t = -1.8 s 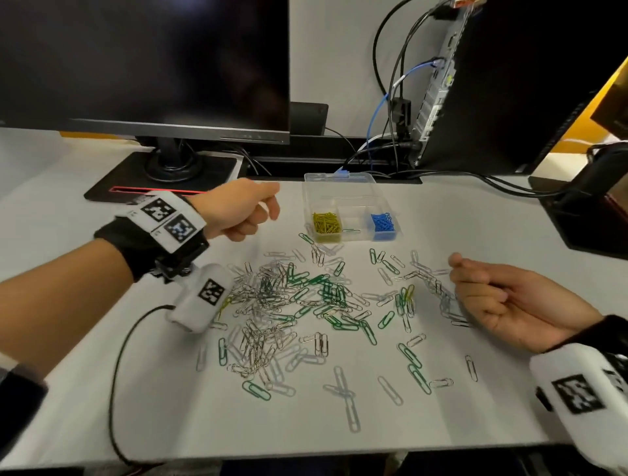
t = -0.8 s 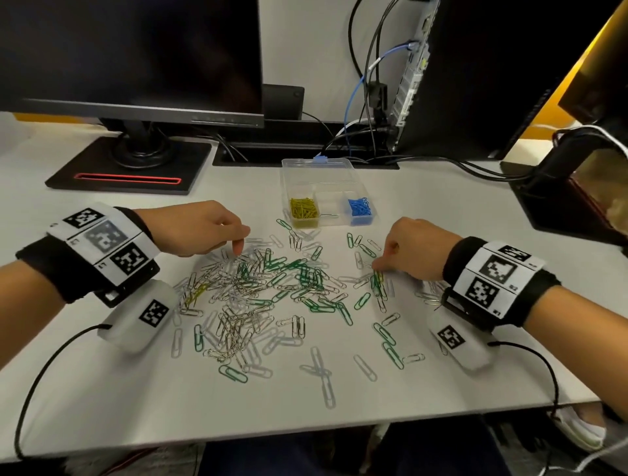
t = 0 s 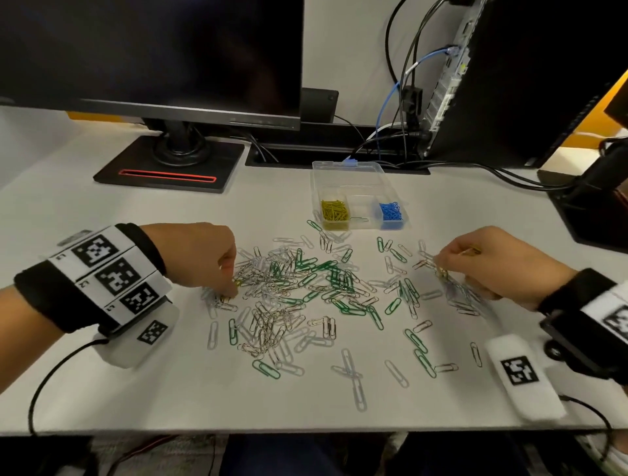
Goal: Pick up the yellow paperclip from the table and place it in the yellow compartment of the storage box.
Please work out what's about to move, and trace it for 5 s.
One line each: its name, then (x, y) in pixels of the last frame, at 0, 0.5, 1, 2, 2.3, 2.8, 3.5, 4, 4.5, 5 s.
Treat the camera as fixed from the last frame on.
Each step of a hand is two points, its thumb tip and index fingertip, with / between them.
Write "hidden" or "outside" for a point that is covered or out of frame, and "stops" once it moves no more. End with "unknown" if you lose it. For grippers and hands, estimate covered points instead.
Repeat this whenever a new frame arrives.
bunch of yellow paperclips: hidden hidden hidden (289, 211) (304, 224) (328, 244) (327, 253) (311, 229) (296, 223) (295, 222)
bunch of yellow paperclips: hidden hidden (500, 263) (458, 281) (439, 269) (434, 274) (407, 252) (366, 188) (339, 188) (337, 187)
yellow paperclip: (443, 271) (468, 289) (497, 261) hidden hidden hidden hidden hidden hidden hidden
yellow paperclip: (234, 287) (251, 268) (269, 250) hidden hidden hidden hidden hidden hidden hidden
left hand: (243, 291)/(223, 282) (250, 264)/(240, 270) (269, 245)/(260, 261) (313, 195)/(306, 202) (316, 203)/(332, 202) (336, 210)/(361, 223) (334, 219)/(355, 233) (315, 201)/(337, 208) (301, 195)/(322, 201) (300, 195)/(318, 198)
right hand: (436, 258)/(440, 274) (462, 267)/(479, 286) (476, 261)/(456, 261) (445, 247)/(452, 245) (427, 241)/(404, 237) (434, 236)/(399, 244) (402, 241)/(382, 227) (376, 198)/(353, 176) (336, 179)/(322, 170) (335, 168)/(323, 167)

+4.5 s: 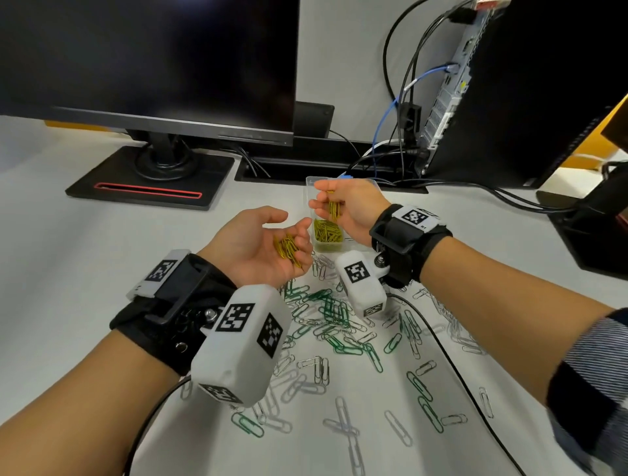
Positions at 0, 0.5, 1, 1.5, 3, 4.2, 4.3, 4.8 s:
bunch of yellow paperclips: (286, 248) (286, 247) (286, 246) (284, 243) (282, 248) (307, 195) (315, 193) (328, 226)
bunch of yellow paperclips: (335, 210) (333, 209) (332, 211) (327, 228) (327, 228) hidden hidden hidden
left hand: (293, 218)/(316, 225) (292, 217)/(311, 221) (293, 215)/(311, 220) (293, 214)/(310, 219) (288, 221)/(305, 225) (315, 183)/(332, 183) (324, 173)/(339, 177) (334, 188)/(350, 199)
right hand: (331, 198)/(316, 189) (331, 187)/(317, 186) (330, 191)/(319, 187) (328, 188)/(312, 183) (339, 190)/(331, 172) (380, 199)/(364, 189) (385, 205)/(367, 196) (389, 211)/(371, 204)

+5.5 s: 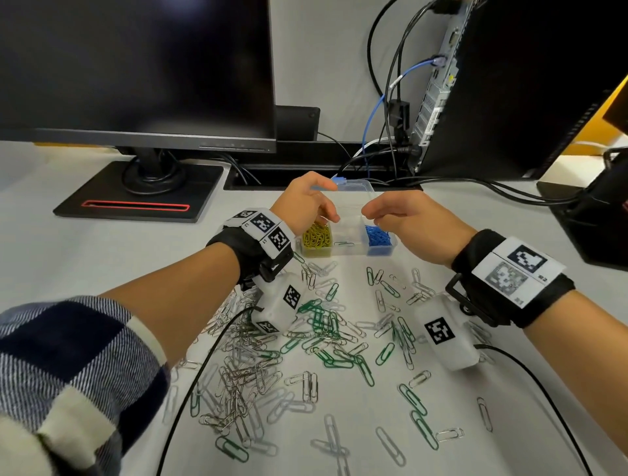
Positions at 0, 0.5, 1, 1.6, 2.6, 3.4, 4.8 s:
yellow paperclip: hidden hidden (284, 241) (284, 241) (324, 225) hidden hidden
left hand: (314, 200)/(334, 188) (316, 198)/(335, 186) (268, 258)/(241, 255) (265, 219)/(264, 215) (321, 206)/(307, 207) (304, 204)/(309, 212) (235, 325)/(247, 300)
right hand: (381, 216)/(361, 211) (387, 215)/(367, 210) (395, 215)/(373, 209) (442, 231)/(415, 220) (487, 262)/(464, 248) (483, 282)/(460, 267) (492, 371)/(463, 341)

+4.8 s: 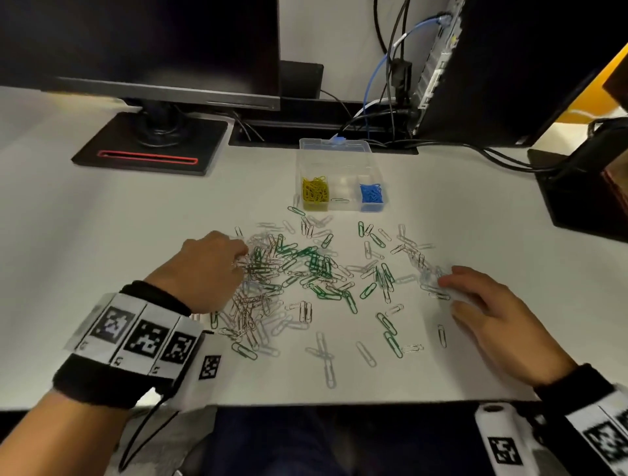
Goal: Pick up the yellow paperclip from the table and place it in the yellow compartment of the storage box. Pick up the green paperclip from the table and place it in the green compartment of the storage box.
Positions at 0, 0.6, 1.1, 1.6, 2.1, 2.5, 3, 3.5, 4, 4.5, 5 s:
pile of green, white and silver paperclips: (283, 280) (282, 275) (292, 276) (317, 281) (320, 281) (315, 274) (315, 274) (315, 274) (315, 274) (317, 268) (326, 258)
left hand: (244, 263)/(253, 245) (259, 329)/(235, 303) (296, 299)/(255, 237) (326, 244)/(294, 203) (352, 253)/(320, 215) (285, 213)/(279, 189) (298, 224)/(297, 202) (282, 221)/(293, 200) (253, 299)/(238, 300) (315, 307)/(322, 328) (334, 297)/(355, 307)
right hand: (453, 307)/(433, 283) (420, 359)/(424, 334) (399, 322)/(430, 259) (408, 288)/(428, 242) (379, 268)/(384, 228) (392, 253)/(392, 215) (381, 258)/(380, 222) (390, 267)/(388, 228) (426, 274)/(412, 267) (403, 314)/(393, 331) (400, 315)/(392, 335)

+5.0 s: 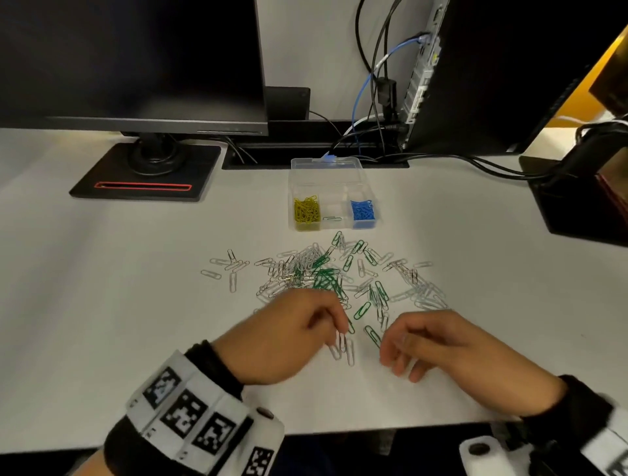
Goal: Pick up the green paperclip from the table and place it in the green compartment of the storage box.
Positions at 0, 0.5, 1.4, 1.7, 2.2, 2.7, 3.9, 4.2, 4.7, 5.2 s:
pile of green, white and silver paperclips: (316, 282) (344, 299) stops
bunch of green paperclips: hidden hidden hidden hidden (406, 275) (404, 267) (435, 254) (436, 251) (416, 250) (415, 241)
green paperclip: hidden hidden hidden hidden hidden hidden (445, 260) (429, 250) (411, 255) (410, 250)
white paperclip: hidden hidden hidden hidden hidden hidden (429, 258) (430, 254) (412, 258) (408, 252)
left hand: (326, 320)/(347, 330) (334, 282)/(325, 275) (330, 275)/(322, 272) (328, 254)/(325, 260) (329, 258)/(325, 269) (348, 287)/(348, 278) (343, 240)/(333, 244) (348, 224)/(340, 230) (344, 216)/(336, 227) (399, 236)/(366, 231)
right hand: (393, 337)/(386, 357) (374, 281)/(387, 281) (398, 264)/(402, 273) (424, 267)/(404, 260) (373, 278)/(388, 292) (385, 265)/(386, 275) (424, 252)/(434, 255) (421, 242)/(429, 250) (403, 241)/(419, 252) (407, 233)/(410, 240)

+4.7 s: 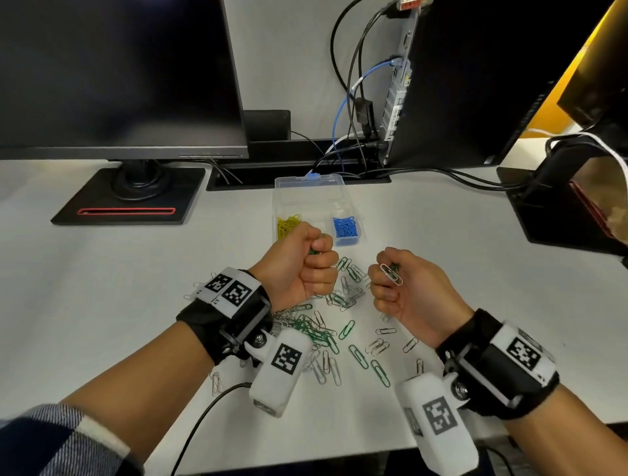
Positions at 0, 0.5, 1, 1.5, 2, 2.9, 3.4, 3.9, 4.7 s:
bunch of green paperclips: (314, 252) (330, 243) (346, 233) (345, 245) (355, 237) (341, 236) (352, 231) (333, 239) (358, 233)
bunch of green paperclips: (394, 267) (393, 258) (402, 254) (412, 251) (421, 247) (427, 254) (431, 258) (423, 267) hidden
green paperclip: (391, 272) (389, 267) (392, 268) (387, 266) (375, 262) (371, 273) (382, 270) (373, 273) (381, 262)
white paperclip: (391, 275) (388, 269) (391, 270) (387, 271) (373, 264) (367, 275) (383, 263) (369, 261) hidden
left hand: (323, 236)/(315, 247) (377, 254)/(344, 251) (385, 271)/(351, 256) (388, 277)/(350, 262) (357, 265)/(349, 259) (363, 270)/(342, 258) (376, 264)/(349, 253) (363, 262)/(336, 248) (364, 259)/(354, 258)
right hand: (382, 258)/(398, 269) (386, 250)/(388, 258) (391, 236)/(398, 260) (387, 242)/(394, 255) (382, 243)/(377, 254) (366, 274)/(374, 280) (383, 264)/(383, 262) (380, 273)/(370, 275) (382, 269)/(384, 278)

